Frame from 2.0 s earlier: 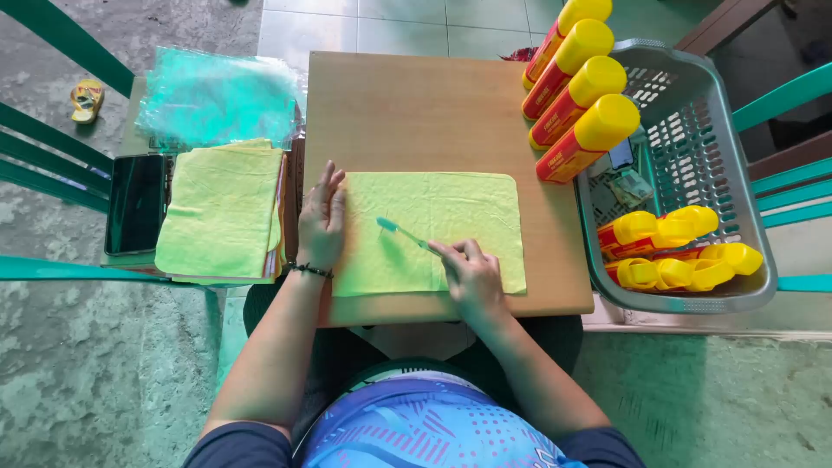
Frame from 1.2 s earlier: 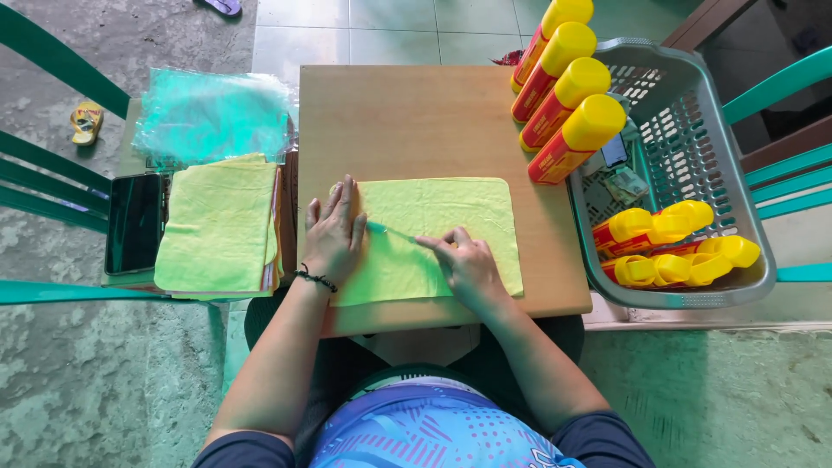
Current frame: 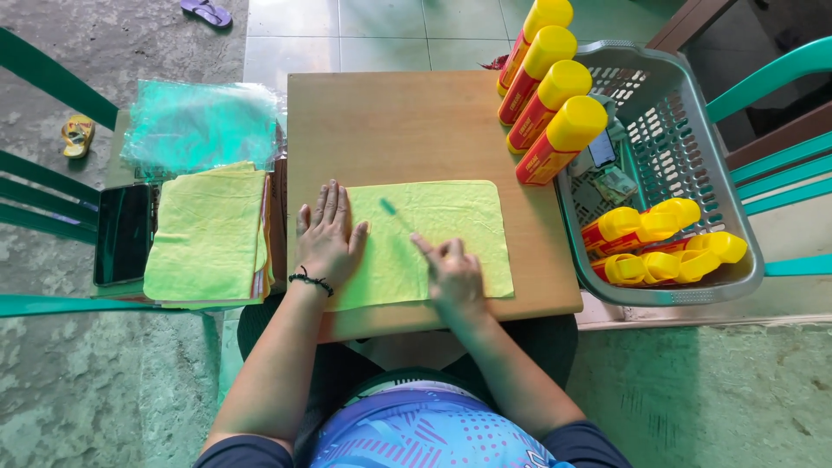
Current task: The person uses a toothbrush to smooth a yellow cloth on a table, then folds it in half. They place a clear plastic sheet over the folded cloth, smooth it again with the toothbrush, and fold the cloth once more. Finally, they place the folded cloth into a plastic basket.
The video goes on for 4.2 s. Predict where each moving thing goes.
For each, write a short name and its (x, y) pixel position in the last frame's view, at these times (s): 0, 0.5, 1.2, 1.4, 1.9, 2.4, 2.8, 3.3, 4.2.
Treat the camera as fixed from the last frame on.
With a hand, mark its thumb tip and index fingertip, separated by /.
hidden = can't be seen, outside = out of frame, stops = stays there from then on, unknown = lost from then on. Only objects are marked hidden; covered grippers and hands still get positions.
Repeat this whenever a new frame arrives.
green toothbrush: (408, 229) (507, 211) (468, 223) (492, 212) (477, 217) (449, 224) (465, 217) (463, 217) (477, 218)
right hand: (431, 269)/(412, 237) (521, 250)/(508, 217) (492, 260)/(474, 228) (506, 253)/(494, 219) (493, 255)/(479, 222) (471, 261)/(456, 232) (481, 253)/(469, 224) (479, 254)/(467, 225) (492, 255)/(482, 227)

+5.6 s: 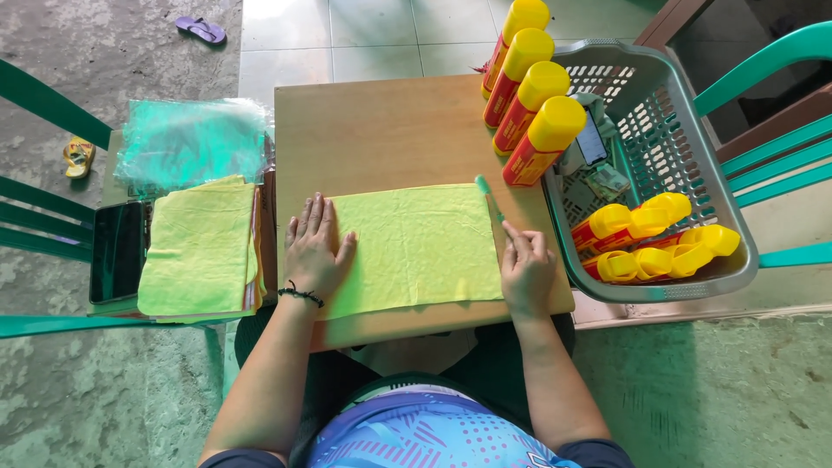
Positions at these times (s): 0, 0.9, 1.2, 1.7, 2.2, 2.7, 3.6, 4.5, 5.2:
green toothbrush: (498, 212) (428, 247) (457, 215) (457, 214) (405, 241) (407, 238) (411, 296) (428, 311) (457, 294)
left hand: (353, 238)/(330, 203) (354, 236)/(331, 202) (352, 236)/(331, 202) (338, 230)/(328, 200) (325, 230)/(326, 200) (319, 227)/(325, 202) (325, 229)/(327, 202) (344, 234)/(333, 202) (361, 239)/(333, 204)
right hand: (513, 245)/(504, 224) (454, 267)/(442, 250) (472, 250)/(461, 221) (471, 247)/(460, 221) (429, 264)/(416, 245) (432, 264)/(419, 242) (441, 314)/(423, 298) (462, 328)/(444, 313) (483, 328)/(467, 298)

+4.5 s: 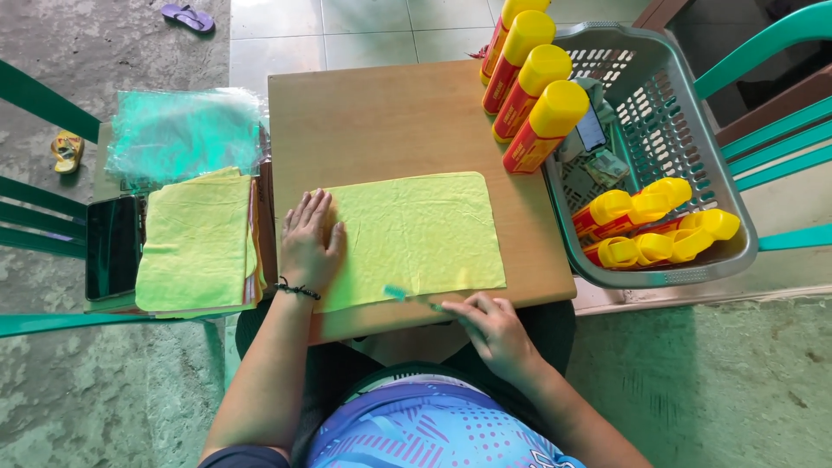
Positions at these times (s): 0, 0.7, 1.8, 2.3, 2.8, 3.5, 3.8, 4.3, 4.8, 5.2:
green toothbrush: (429, 303) (458, 286) (488, 248) (457, 224) (449, 208) (457, 217) (478, 215) (492, 210) (433, 227) (414, 236)
left hand: (343, 227)/(330, 195) (360, 232)/(331, 197) (367, 234)/(332, 198) (364, 236)/(331, 198) (362, 235)/(331, 198) stops
right hand: (464, 320)/(445, 305) (484, 319)/(469, 290) (504, 288)/(489, 257) (477, 256)/(461, 229) (468, 244)/(455, 215) (480, 252)/(465, 224) (496, 249)/(482, 221) (504, 249)/(497, 219) (450, 264)/(438, 229) (437, 270)/(417, 242)

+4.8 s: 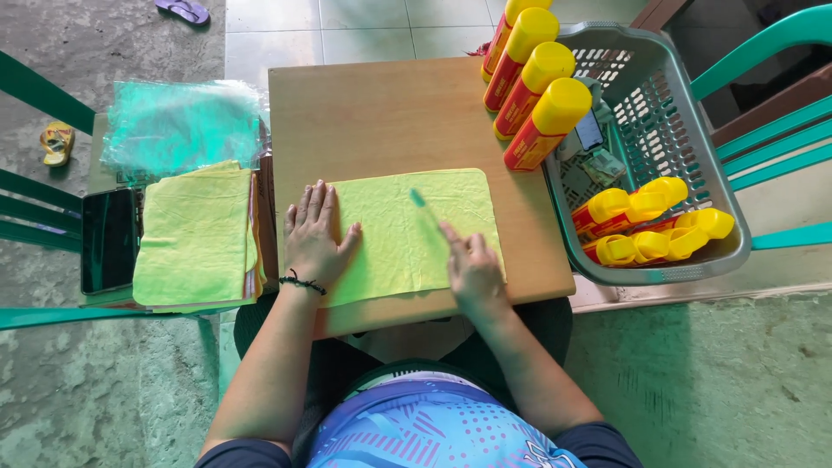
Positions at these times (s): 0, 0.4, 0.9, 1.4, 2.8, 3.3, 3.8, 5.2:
green toothbrush: (435, 221) (417, 230) (482, 213) (388, 223) (408, 200) (389, 239) (392, 250) (454, 274)
left hand: (359, 229)/(333, 191) (358, 229)/(332, 190) (357, 229)/(332, 192) (344, 222)/(332, 191) (341, 222)/(335, 192) (333, 221)/(334, 194) (325, 219)/(332, 194) (353, 224)/(332, 195)
right hand: (452, 259)/(441, 223) (439, 265)/(420, 236) (492, 251)/(485, 218) (410, 237)/(402, 225) (424, 226)/(418, 207) (408, 248)/(405, 242) (417, 256)/(408, 247) (473, 272)/(466, 269)

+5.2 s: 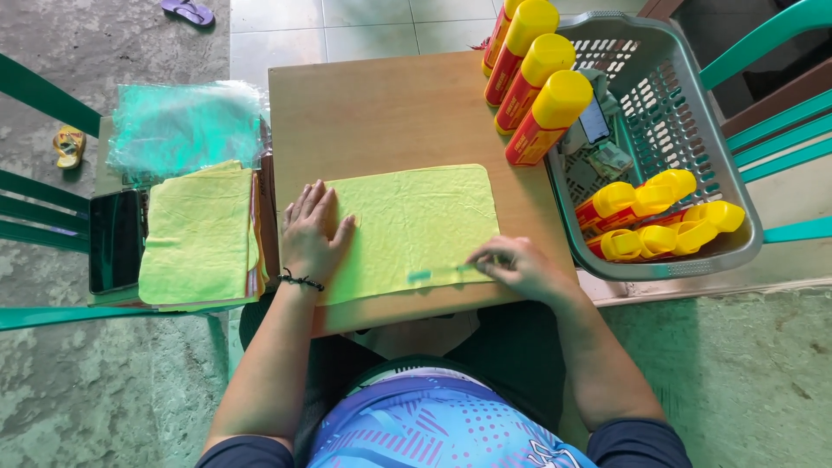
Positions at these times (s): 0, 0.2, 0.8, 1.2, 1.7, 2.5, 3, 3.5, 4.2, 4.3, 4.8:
green toothbrush: (455, 269) (470, 247) (493, 254) (503, 251) (521, 249) (486, 294) (447, 255) (434, 256) (376, 306) (377, 290) (456, 198)
left hand: (354, 221)/(332, 191) (354, 221)/(332, 192) (354, 221)/(332, 192) (353, 221)/(332, 192) (353, 220)/(332, 193) (353, 221)/(331, 192) (353, 221)/(332, 193) (353, 220)/(332, 193) (336, 213)/(332, 191) (336, 214)/(333, 192) (355, 221)/(331, 189)
right hand: (474, 267)/(467, 264) (484, 247)/(488, 245) (507, 256)/(511, 256) (516, 253)/(523, 252) (534, 252)/(540, 252) (499, 287)/(502, 286) (468, 266)/(463, 257) (456, 269)/(442, 258) (408, 309)/(384, 304) (406, 298)/(382, 291) (471, 224)/(458, 203)

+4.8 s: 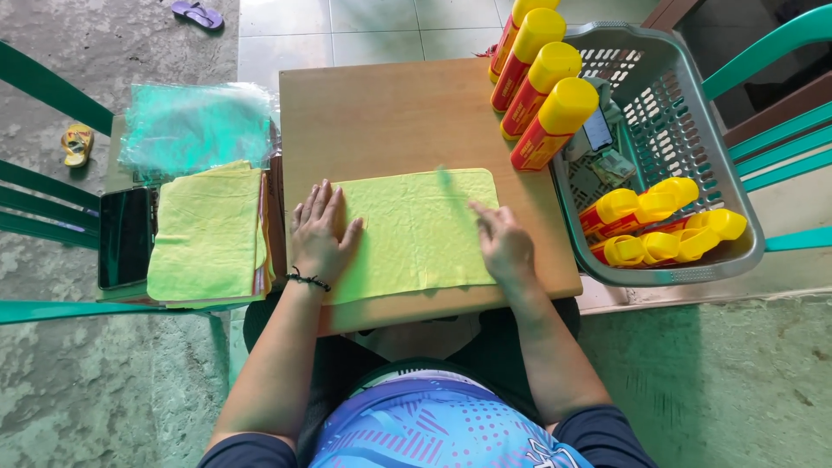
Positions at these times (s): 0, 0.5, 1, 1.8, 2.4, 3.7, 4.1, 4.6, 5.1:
green toothbrush: (463, 200) (458, 206) (445, 213) (464, 200) (441, 217) (483, 192) (463, 207) (462, 209) (442, 218)
left hand: (362, 222)/(340, 190) (378, 230)/(342, 189) stops
right hand: (478, 226)/(465, 205) (477, 233)/(465, 214) (470, 237)/(453, 218) (481, 229)/(470, 210) (466, 240)/(453, 227) (496, 224)/(490, 206) (479, 233)/(471, 216) (478, 235)/(470, 220) (466, 239)/(454, 229)

